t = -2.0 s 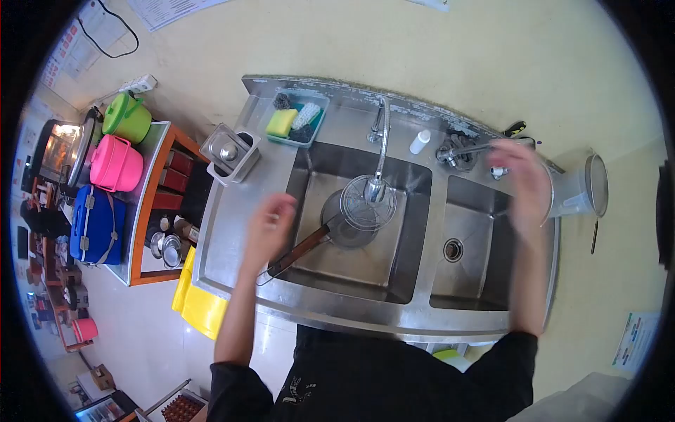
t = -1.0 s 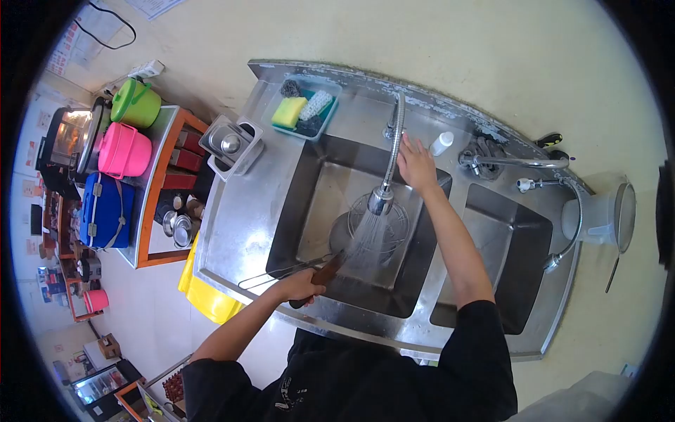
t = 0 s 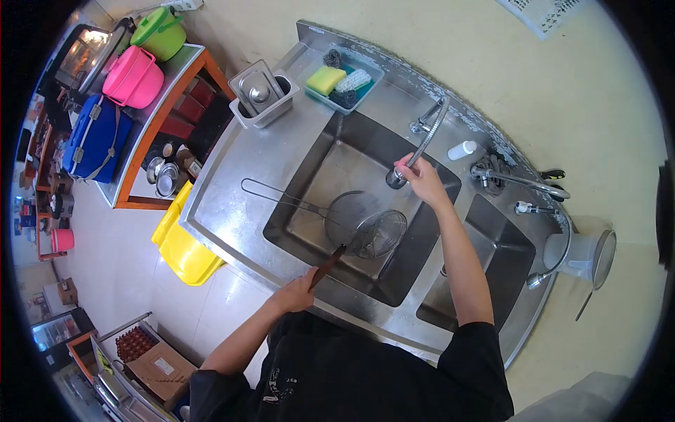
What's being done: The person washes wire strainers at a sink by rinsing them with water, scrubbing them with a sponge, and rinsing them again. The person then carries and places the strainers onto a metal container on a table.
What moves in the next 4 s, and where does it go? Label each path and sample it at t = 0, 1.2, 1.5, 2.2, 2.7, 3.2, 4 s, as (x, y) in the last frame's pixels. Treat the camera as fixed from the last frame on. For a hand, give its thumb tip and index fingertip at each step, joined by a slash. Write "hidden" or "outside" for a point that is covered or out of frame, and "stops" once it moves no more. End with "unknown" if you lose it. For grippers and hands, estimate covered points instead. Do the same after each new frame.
wire skimmer with wooden handle: (377, 235) (360, 200) (380, 208) (382, 212) (384, 201) (386, 206) (392, 203)
fine mesh strainer with wire handle: (350, 217) (350, 217) (350, 217) (350, 217) (366, 195) (361, 199) (351, 177)
left hand: (312, 292)/(314, 266) (308, 285)/(306, 252) (332, 305)/(331, 273) (345, 287)/(345, 270) (304, 223)/(301, 214) (312, 251)/(316, 246) (290, 230)/(298, 231)
right hand: (401, 167)/(401, 164) (412, 172)/(414, 169) (408, 167)/(410, 165) (410, 187)/(422, 176) (334, 249)/(346, 247) (350, 269)/(362, 252) (377, 289)/(384, 268)

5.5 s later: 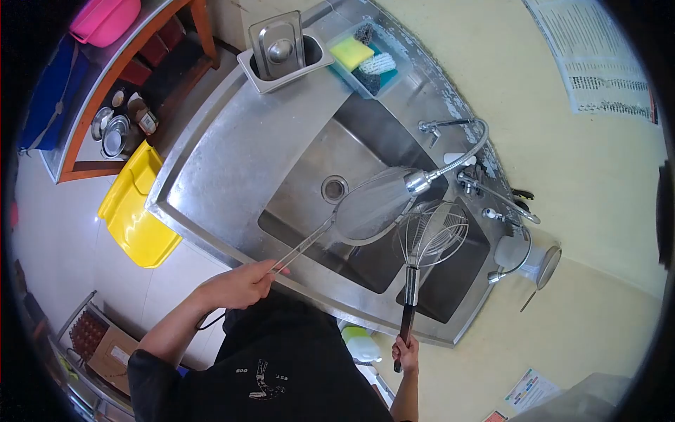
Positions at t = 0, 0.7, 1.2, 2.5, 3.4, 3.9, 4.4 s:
wire skimmer with wooden handle: (429, 237) (397, 210) (383, 201) (371, 186) stops
fine mesh strainer with wire handle: (374, 206) (391, 206) (389, 202) (328, 194) (340, 196) (341, 204) (336, 202)
flexible chrome spray faucet: (454, 165) (454, 165) (454, 165) (454, 165) (431, 157) (430, 158) (439, 164)
left hand: (274, 280)/(286, 274) (302, 276)/(311, 276) (299, 257)/(306, 261) (280, 243)/(286, 239) (289, 270)/(286, 259) (277, 273)/(272, 257) (281, 269)/(276, 246)
right hand: (397, 338)/(399, 341) (376, 319)/(384, 313) (373, 316)/(385, 309) (417, 235)/(428, 227) (411, 162)/(414, 159) (412, 164)/(415, 160) (420, 173)/(418, 169)

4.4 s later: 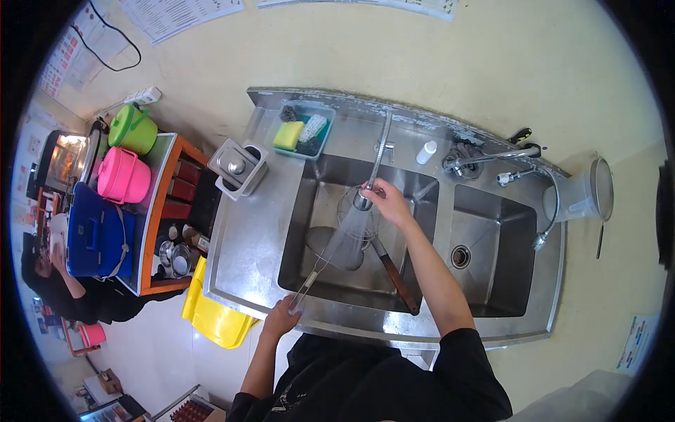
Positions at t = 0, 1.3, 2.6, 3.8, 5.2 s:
fine mesh strainer with wire handle: (334, 248) (333, 248) (318, 225) stops
flexible chrome spray faucet: (374, 174) (377, 176) (376, 168) (390, 177) (375, 166)
left hand: (300, 312)/(292, 296) (292, 306)/(290, 301) (360, 224)/(363, 224) (302, 159)/(303, 156) (305, 120)/(295, 109)
right hand: (363, 192)/(365, 189) (368, 195)/(372, 188) (365, 192)/(367, 188) (390, 143)/(395, 146) (305, 179)/(305, 173)

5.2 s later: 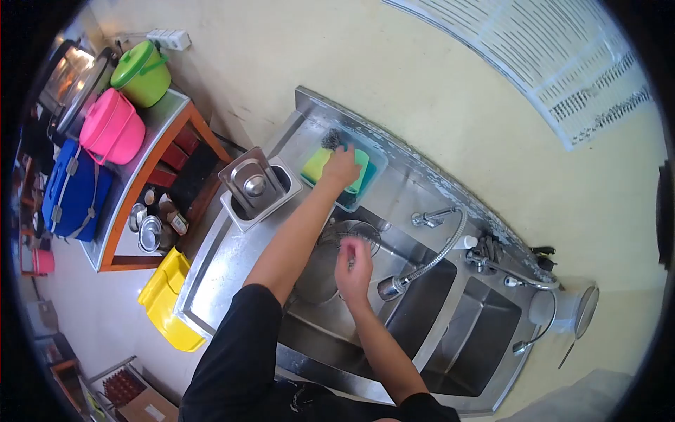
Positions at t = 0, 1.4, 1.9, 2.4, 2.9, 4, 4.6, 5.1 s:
fine mesh strainer with wire handle: (319, 274) (351, 304) (360, 302) (367, 306) (366, 315) (347, 304) (349, 290) (348, 289)
green scrub brush with white bristles: (358, 169) (335, 279) (329, 292) (348, 286) (351, 302) (386, 275) (380, 274) (344, 295)
left hand: (355, 160)/(348, 141) (316, 343)/(313, 351) (325, 340)/(321, 347) (332, 341)/(328, 348) (328, 347)/(326, 353) (311, 331)/(311, 338) (315, 321)/(317, 329) (318, 322)/(321, 329)
right hand: (344, 249)/(346, 242) (339, 296)/(348, 277) (324, 301)/(333, 286) (346, 299)/(347, 290) (357, 311)/(359, 308) (392, 288)/(399, 282) (376, 281)/(385, 274) (345, 305)/(351, 288)

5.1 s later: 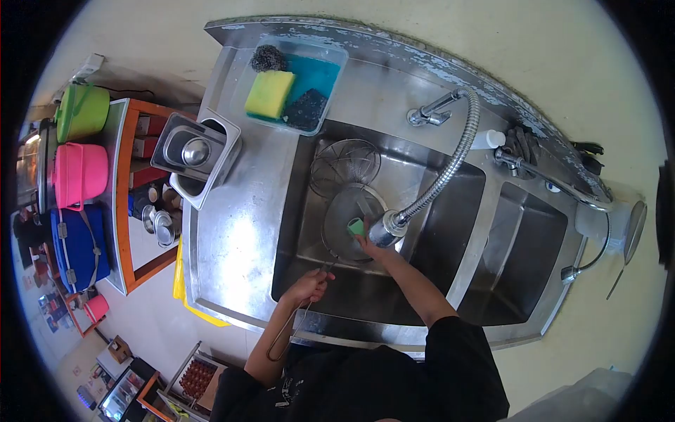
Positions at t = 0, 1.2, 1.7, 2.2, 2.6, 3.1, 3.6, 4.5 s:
fine mesh strainer with wire handle: (354, 223) (376, 220) (373, 213) (364, 219) (341, 259) (325, 277) (333, 282) (328, 278)
green scrub brush with white bristles: (356, 227) (356, 246) (358, 236) (397, 247) (421, 264) (360, 253) (383, 267) (376, 293)
left hand: (326, 272)/(332, 279) (349, 267)/(353, 273) (343, 278)/(348, 276) (316, 297)/(303, 301) (284, 334)/(272, 338) (286, 349)/(278, 353) stops
right hand: (359, 239)/(362, 216) (357, 257)/(362, 254) (361, 247)/(362, 235) (397, 256)/(402, 237) (422, 270)/(430, 250) (354, 267)/(348, 252) (386, 275)/(385, 259) (378, 301)/(375, 287)

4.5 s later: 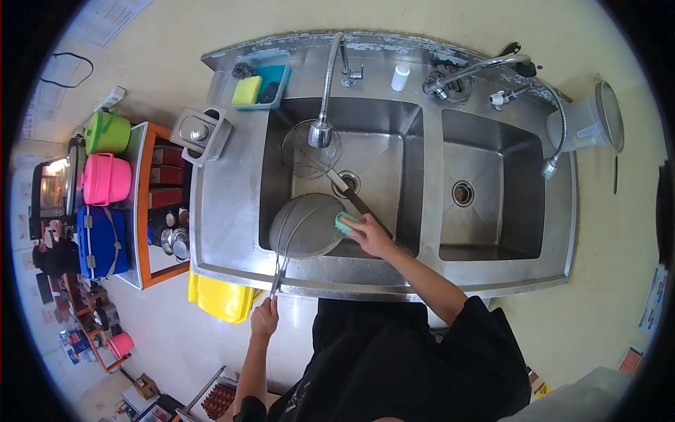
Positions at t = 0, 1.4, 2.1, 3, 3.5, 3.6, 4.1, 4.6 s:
green scrub brush with white bristles: (347, 224) (348, 230) (367, 188) (267, 213) (267, 226) (290, 198) (285, 196) (276, 224)
left hand: (274, 299)/(270, 308) (274, 296)/(272, 307) (282, 306)/(279, 313) (279, 302)/(277, 307) (284, 304)/(281, 309) (285, 304)/(282, 310) (287, 298)/(285, 304) (289, 298)/(286, 304)
right hand: (352, 234)/(344, 217) (349, 238)/(344, 228) (373, 187)/(367, 182) (270, 224)/(262, 214) (270, 231)/(265, 225) (290, 207)/(287, 199) (289, 206)/(282, 197) (281, 233)/(270, 224)

